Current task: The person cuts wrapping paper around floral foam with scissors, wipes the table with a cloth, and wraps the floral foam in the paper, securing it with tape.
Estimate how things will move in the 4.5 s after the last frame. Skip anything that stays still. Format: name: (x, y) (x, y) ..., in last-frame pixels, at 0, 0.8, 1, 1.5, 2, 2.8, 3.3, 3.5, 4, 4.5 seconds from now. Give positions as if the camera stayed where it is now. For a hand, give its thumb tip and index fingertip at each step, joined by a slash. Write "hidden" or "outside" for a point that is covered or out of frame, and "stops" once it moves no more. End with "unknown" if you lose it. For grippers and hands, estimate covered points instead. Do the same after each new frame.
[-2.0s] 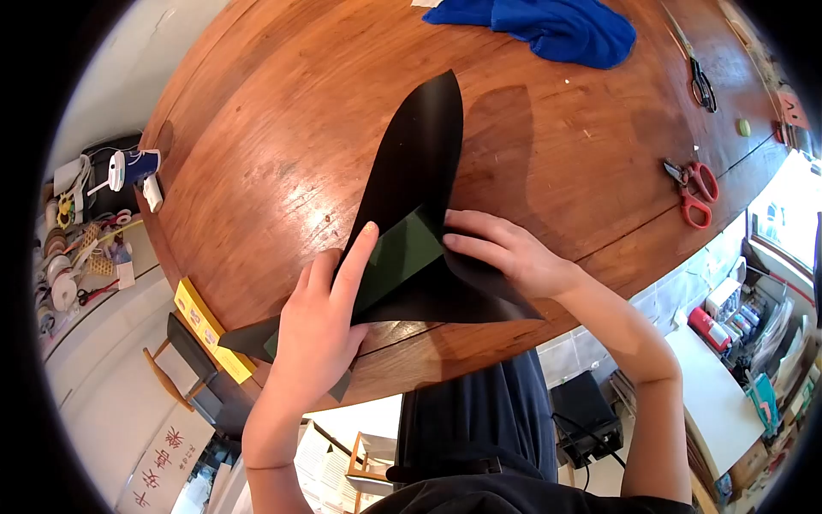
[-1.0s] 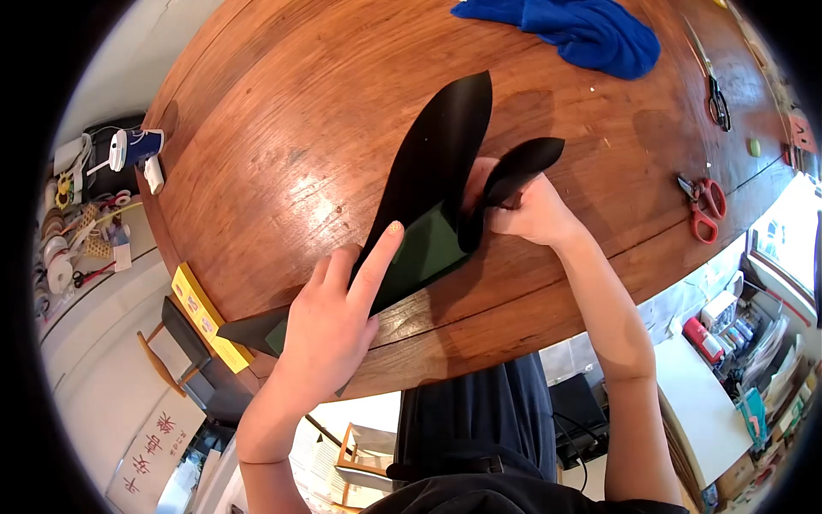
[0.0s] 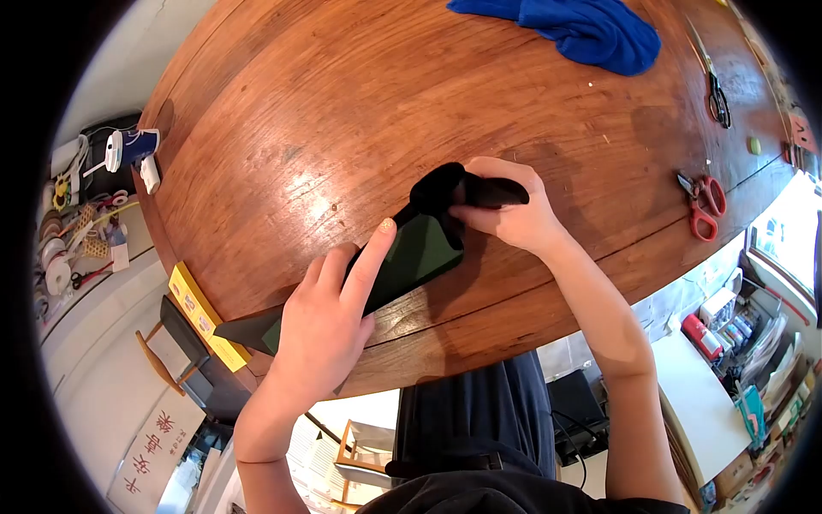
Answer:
black wrapping paper: (405, 244) (401, 235) (403, 243) (402, 267) (406, 283) (396, 289) (390, 289) (388, 294) (391, 303) (380, 286)
left hand: (358, 313)/(389, 225) (359, 311)/(383, 213) (359, 314)/(386, 216) (355, 303)/(424, 229) (357, 306)/(419, 243) (356, 314)/(393, 223) (366, 313)/(390, 220) (363, 312)/(397, 224) (391, 325)/(387, 227) (392, 286)/(361, 224)
right hand: (453, 215)/(459, 184) (542, 157)/(487, 151) (561, 130)/(498, 145) (461, 212)/(418, 168) (455, 220)/(409, 199) (471, 250)/(468, 227) (462, 249)/(470, 242) (444, 276)/(451, 254) (437, 263)/(459, 255) (432, 270)/(460, 254)

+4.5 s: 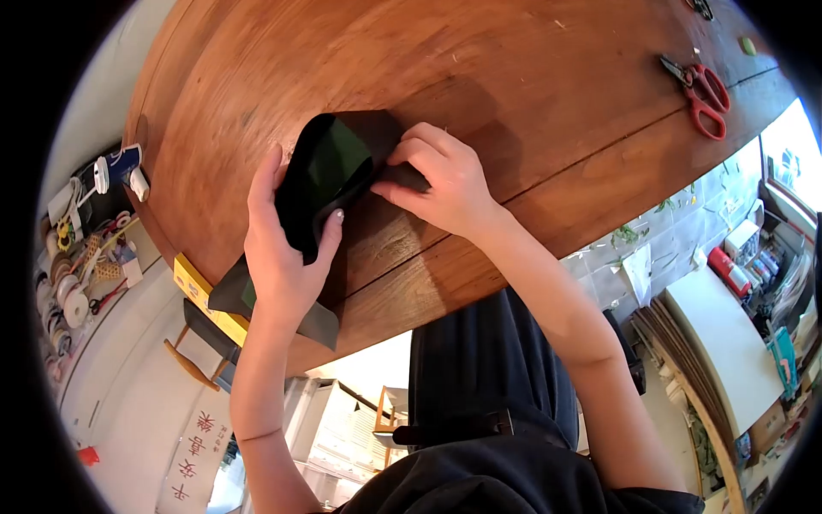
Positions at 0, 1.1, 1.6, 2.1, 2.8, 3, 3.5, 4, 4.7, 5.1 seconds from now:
black wrapping paper: (315, 212) (283, 253) (282, 215) (264, 221) (274, 240) (277, 241) (276, 237) (276, 225) (302, 192) (333, 187)
green floral foam block: (319, 180) (305, 228) (315, 227) (295, 250) (268, 274) (270, 276) (270, 277) (269, 278) (277, 280) (333, 239)
small green tape roll: (746, 45) (746, 45) outside (284, 30) (258, 177) (267, 186) (281, 165) (289, 154) (363, 87) (470, 108)
left hand: (331, 211)/(273, 149) (335, 211)/(276, 164) (326, 228)/(283, 160) (326, 238)/(285, 170) (308, 216)/(294, 174) (311, 221)/(298, 178) (309, 226)/(300, 181) (315, 221)/(306, 179) (322, 232)/(303, 179) (320, 241)/(291, 177)
right hand: (378, 189)/(400, 164) (722, 46)/(728, 39) unknown

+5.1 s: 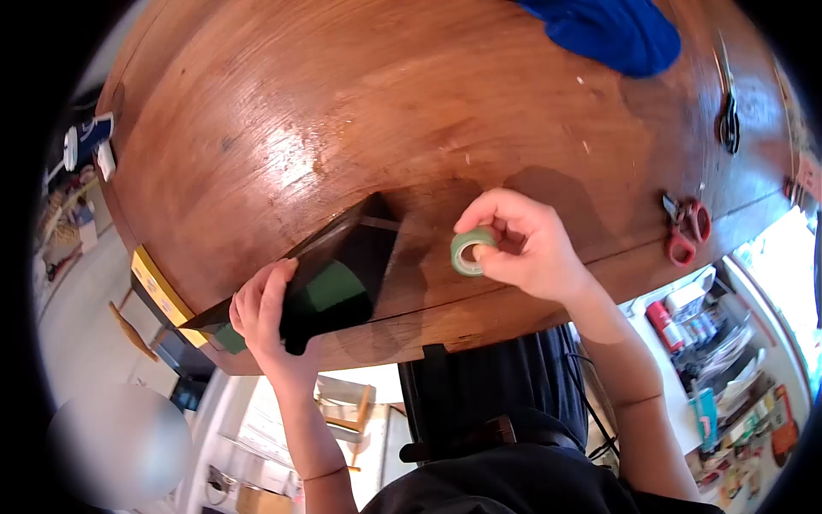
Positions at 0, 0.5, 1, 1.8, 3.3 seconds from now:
black wrapping paper: (321, 276) (330, 288) (298, 314) (278, 336) (242, 336)
green floral foam block: (308, 298) (280, 253) (295, 254) (290, 279) (252, 329)
small green tape roll: (473, 252) (423, 342) (350, 391) (319, 386) hidden
left hand: (304, 321)/(282, 266) (324, 297)/(278, 263) (328, 302)/(281, 261) (320, 323)/(289, 273) (289, 372)/(298, 362)
right hand: (473, 254)/(465, 234) (398, 318)/(398, 296) (331, 318)/(370, 279) (312, 330)/(337, 297) (189, 317)/(210, 296)

